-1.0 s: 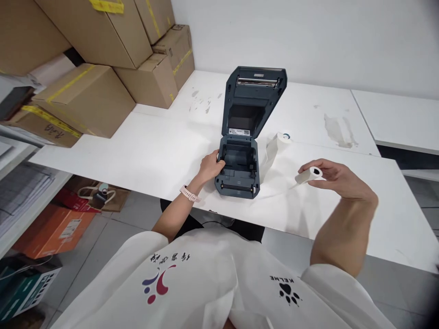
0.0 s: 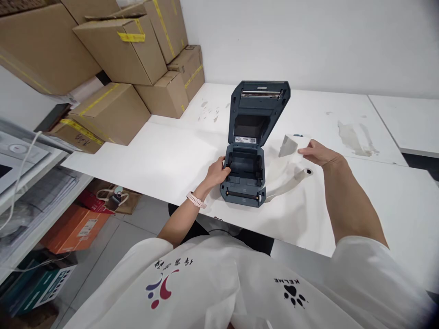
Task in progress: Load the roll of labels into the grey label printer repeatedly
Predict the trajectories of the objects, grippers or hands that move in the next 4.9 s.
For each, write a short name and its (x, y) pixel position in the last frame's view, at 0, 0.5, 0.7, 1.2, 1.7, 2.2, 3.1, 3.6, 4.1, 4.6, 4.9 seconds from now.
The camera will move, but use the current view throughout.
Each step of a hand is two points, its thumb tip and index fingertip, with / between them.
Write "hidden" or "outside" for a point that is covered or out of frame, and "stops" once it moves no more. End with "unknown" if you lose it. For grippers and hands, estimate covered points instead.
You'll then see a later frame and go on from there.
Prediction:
grey label printer: (249, 146) (249, 146) (249, 146) (249, 146) (249, 146) (249, 146) (249, 142) (246, 169) stops
large wide label roll: (294, 144) (242, 162) stops
left hand: (227, 168)/(228, 158) (228, 169)/(228, 158) (228, 169)/(228, 158) (228, 167)/(228, 158) (231, 165)/(228, 158) (230, 165)/(228, 158) (225, 192)/(224, 178) (216, 171)/(213, 159) (232, 182)/(224, 169) (225, 190)/(219, 182) (241, 208)/(233, 221)
right hand: (289, 149)/(290, 149) (244, 172)/(241, 158) (242, 172)/(240, 159) (237, 206)/(230, 192) (236, 203)/(230, 192) (228, 202)/(228, 187) (309, 82)/(282, 80) (271, 180)/(265, 162) (257, 189)/(259, 174) stops

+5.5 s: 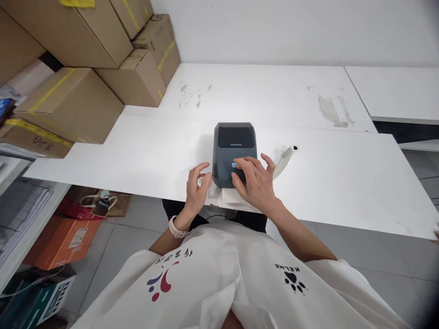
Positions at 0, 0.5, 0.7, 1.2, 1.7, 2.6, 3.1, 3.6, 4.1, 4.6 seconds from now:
grey label printer: (235, 154) (237, 157) (237, 154) (236, 129) stops
small narrow label roll: (292, 150) (292, 150) (292, 150) (292, 150) (292, 150) (292, 150) (288, 142) (229, 151) stops
large wide label roll: (234, 149) (234, 149) (234, 149) (234, 149) (232, 150) (277, 127) stops
left hand: (209, 174)/(209, 166) (216, 175)/(212, 157) (211, 170)/(211, 153) (219, 153)/(212, 141) (216, 156)/(218, 151) (216, 156)/(217, 148) (216, 156)/(218, 150) (217, 156)/(219, 148) (221, 154)/(220, 148) (224, 154)/(219, 146)
right hand: (236, 174)/(231, 163) (256, 176)/(259, 157) (264, 172)/(262, 153) (255, 86)/(283, 43) (233, 159)/(218, 131) (291, 139)/(291, 122) (280, 151)/(265, 141) (231, 158)/(225, 150) (227, 177)/(222, 169) (226, 190)/(220, 174)

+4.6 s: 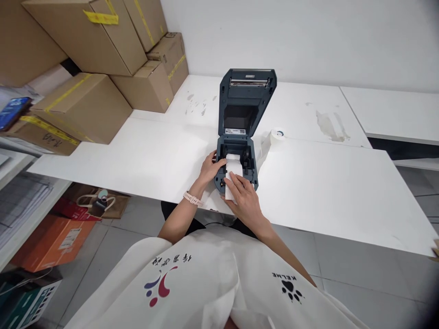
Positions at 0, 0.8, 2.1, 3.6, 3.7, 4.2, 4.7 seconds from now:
grey label printer: (239, 133) (239, 141) (237, 162) (239, 134) stops
small narrow label roll: (233, 159) (233, 159) hidden (234, 157) (233, 158) (283, 161) (287, 157)
left hand: (226, 159)/(222, 152) (223, 183)/(213, 169) (237, 193)/(236, 204) (225, 161)/(220, 149) (222, 161)/(223, 152) (219, 161)/(222, 149) (219, 162)/(221, 148)
right hand: (226, 195)/(221, 178) (287, 84)/(255, 85) (249, 172)/(255, 157) (237, 152)/(233, 153) (236, 159)/(232, 159) (281, 168)/(273, 158) (292, 158)/(289, 146)

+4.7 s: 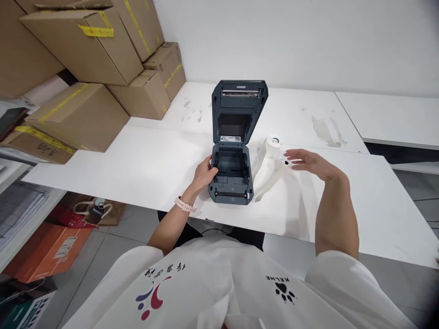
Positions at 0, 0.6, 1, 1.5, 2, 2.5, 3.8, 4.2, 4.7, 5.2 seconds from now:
grey label printer: (234, 143) (234, 143) (234, 143) (234, 143) (234, 143) (234, 143) (232, 170) stops
large wide label roll: (272, 146) (271, 141) (229, 162) stops
left hand: (214, 170)/(216, 155) (215, 170)/(216, 156) (216, 170)/(217, 156) (216, 169)/(214, 156) (218, 165)/(216, 156) (222, 176)/(215, 161) (219, 184)/(215, 172) (215, 190)/(210, 182) (231, 207)/(223, 221) (206, 188)/(205, 175)
right hand: (288, 166)/(284, 153) (268, 153)/(258, 141) (229, 174)/(226, 162) (226, 199)/(219, 185) (224, 200)/(216, 184) (222, 201)/(217, 187) (244, 186)/(248, 171) (243, 186)/(248, 172) (244, 186)/(250, 172) (226, 191)/(224, 183)

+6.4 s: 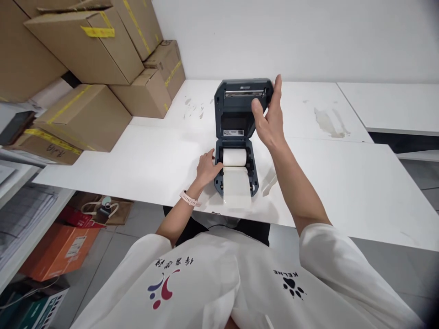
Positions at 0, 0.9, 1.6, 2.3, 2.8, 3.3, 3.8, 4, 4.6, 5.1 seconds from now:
grey label printer: (238, 137) (237, 136) (237, 136) (237, 136) (237, 136) (237, 136) (238, 136) (237, 155) (237, 165) (238, 164)
small narrow label roll: (287, 156) (287, 156) (286, 157) (230, 158) (234, 160) stops
large wide label roll: (235, 157) (277, 135) (274, 139) stops
left hand: (221, 161)/(217, 149) (219, 164)/(220, 158) (218, 164)/(219, 157) (219, 164)/(220, 157) (226, 162)/(222, 154) (229, 163)/(221, 154) (232, 187)/(215, 172) (208, 173)/(207, 166) (230, 175)/(219, 162) (232, 195)/(234, 208)
right hand: (250, 104)/(279, 64) (273, 149)/(266, 126) (285, 165)/(281, 158) (230, 160)/(226, 151) (234, 196)/(229, 187) (238, 198)/(233, 193) (261, 87)/(239, 94) (269, 128)/(251, 117) (249, 172)/(255, 158) (250, 172)/(252, 159)

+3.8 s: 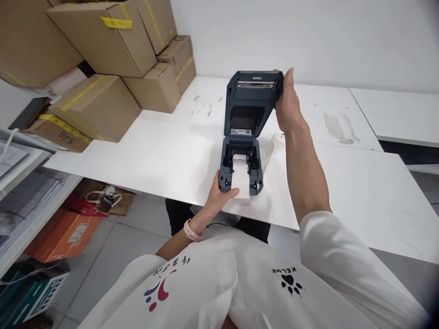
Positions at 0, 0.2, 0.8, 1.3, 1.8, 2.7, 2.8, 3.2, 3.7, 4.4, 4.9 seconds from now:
grey label printer: (245, 134) (244, 153) (242, 164) (243, 162) (242, 162) (245, 161) (245, 158) (246, 133) stops
small narrow label roll: (239, 158) (239, 158) (239, 158) (239, 158) (239, 158) (239, 158) (239, 158) (239, 158) (238, 162) (292, 159) (291, 158)
left hand: (237, 184)/(220, 168) (214, 169)/(212, 163) (236, 172)/(225, 159) (236, 192)/(237, 205) (238, 193)/(239, 207) (216, 171)/(220, 159) (215, 165)/(221, 152) (233, 154)/(225, 140) (226, 162)/(230, 147) (226, 161)/(225, 144) (226, 162)/(225, 144)
right hand: (275, 85)/(250, 92) (279, 126)/(261, 116) (255, 171)/(261, 158) (256, 171)/(258, 158) (255, 172)/(264, 157) (262, 180)/(268, 163) (271, 176)/(274, 158) (267, 129)/(268, 112) (243, 163)/(235, 163) (290, 164)/(289, 156) (277, 144)/(276, 134)

